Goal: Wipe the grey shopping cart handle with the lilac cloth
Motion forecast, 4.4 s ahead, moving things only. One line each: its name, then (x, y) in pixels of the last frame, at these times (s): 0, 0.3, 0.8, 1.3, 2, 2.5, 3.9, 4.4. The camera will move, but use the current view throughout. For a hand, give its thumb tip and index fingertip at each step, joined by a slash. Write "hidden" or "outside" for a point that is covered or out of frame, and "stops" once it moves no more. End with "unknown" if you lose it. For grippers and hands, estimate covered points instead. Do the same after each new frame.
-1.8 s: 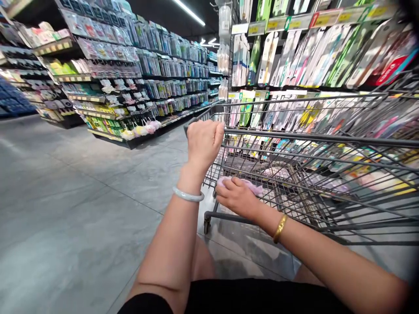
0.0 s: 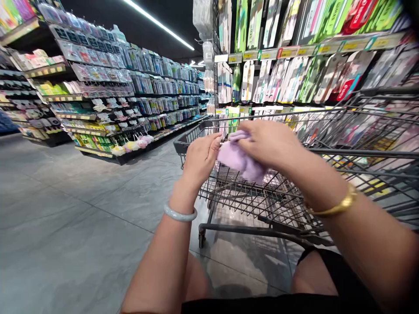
grey wire shopping cart: (278, 174) (284, 178) (294, 177) (297, 173) (294, 175) (302, 174) (359, 180) (353, 177)
lilac cloth: (241, 157) (249, 153) (287, 159) (323, 152) (262, 141) (406, 150) hidden hidden
left hand: (221, 140)/(227, 136) (232, 145)/(231, 145) (233, 138)/(228, 151) (251, 138)/(242, 149) (238, 131)/(231, 149) (260, 130)/(250, 140) (340, 142)/(317, 141) outside
right hand: (243, 140)/(244, 139) (253, 140)/(255, 142) (277, 153)/(284, 149) (345, 156)/(338, 143) (263, 148)/(267, 143) outside unknown

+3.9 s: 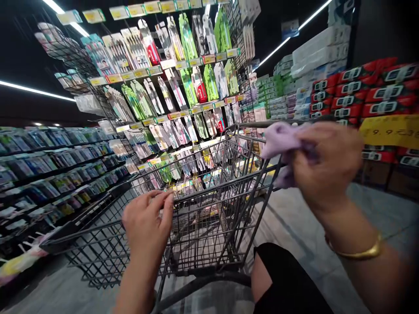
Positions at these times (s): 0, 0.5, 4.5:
grey wire shopping cart: (200, 209) (194, 211) (191, 208)
lilac cloth: (285, 148) (273, 148) hidden
left hand: (174, 197)/(173, 195) (232, 183)/(221, 189) (209, 202)/(198, 201)

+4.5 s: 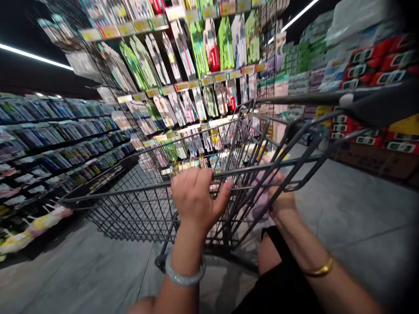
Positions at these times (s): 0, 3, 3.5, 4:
grey wire shopping cart: (206, 188) (118, 242) (117, 217) (117, 197)
lilac cloth: hidden hidden (90, 248) (181, 166)

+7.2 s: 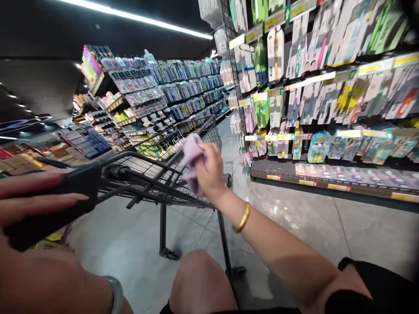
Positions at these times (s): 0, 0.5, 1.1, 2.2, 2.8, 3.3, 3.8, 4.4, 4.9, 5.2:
grey wire shopping cart: hidden hidden (164, 176) (123, 204) (136, 209) (156, 205) (161, 211) (196, 201) (225, 193) (262, 185)
lilac cloth: (193, 159) (170, 160) hidden (112, 188) (141, 176) (162, 178) (162, 185) (279, 168) (397, 164) (290, 178)
right hand: (197, 158)/(192, 151) (179, 164)/(174, 160) (181, 174)/(180, 167) (110, 178)/(121, 175) (145, 171)/(157, 170) (162, 172)/(177, 175) (158, 190)/(175, 182) (274, 157)/(283, 169) (414, 153)/(417, 165) (255, 167)/(269, 167)

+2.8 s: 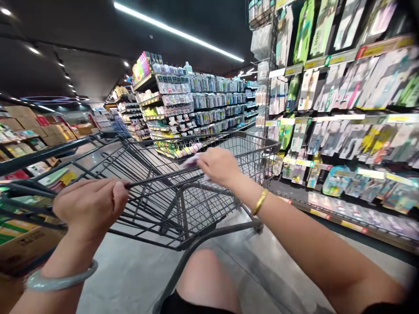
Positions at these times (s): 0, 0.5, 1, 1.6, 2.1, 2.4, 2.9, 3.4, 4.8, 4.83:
grey wire shopping cart: (183, 188) (196, 189) (210, 192) (241, 191) (271, 189) (304, 189) (339, 192) (350, 192) (327, 195) (328, 195)
lilac cloth: (193, 162) (213, 167) (218, 171) (318, 179) outside (331, 187) (408, 190) (321, 214) (294, 214) (297, 221)
left hand: (119, 187)/(126, 183) (109, 190)/(114, 191) (184, 170)/(178, 188) (198, 170)/(193, 190) (232, 165)/(226, 184) (265, 160)/(255, 177) (311, 159)/(289, 175) (294, 159)/(294, 151) (275, 161)/(272, 157) (277, 162)/(274, 155)
right hand: (200, 159)/(203, 161) (217, 162)/(222, 169) (219, 174)/(224, 172) (316, 169)/(320, 182) outside (302, 172)/(312, 176) (386, 194)/(392, 190) (312, 224)/(308, 227) (275, 225)/(273, 228) (277, 228)/(275, 232)

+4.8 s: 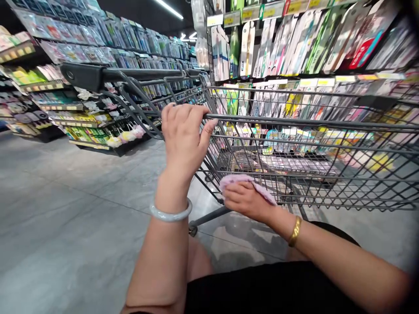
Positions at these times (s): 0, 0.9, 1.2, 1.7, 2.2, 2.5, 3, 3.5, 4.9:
grey wire shopping cart: (268, 148) (312, 141) (332, 128) (321, 136) (339, 141) (365, 140) (386, 135) hidden hidden
lilac cloth: (245, 184) (281, 172) (353, 178) outside outside (375, 186) (377, 191) (381, 190) outside
left hand: (217, 120)/(215, 114) (288, 138)/(294, 104) (354, 219)/(374, 162) (418, 141)/outside outside (385, 190)/(384, 186) (394, 203)/(388, 201) outside/(410, 209) outside
right hand: (228, 197)/(228, 201) (278, 182)/(274, 184) (354, 159)/(341, 144) outside outside/(418, 118) outside outside unknown

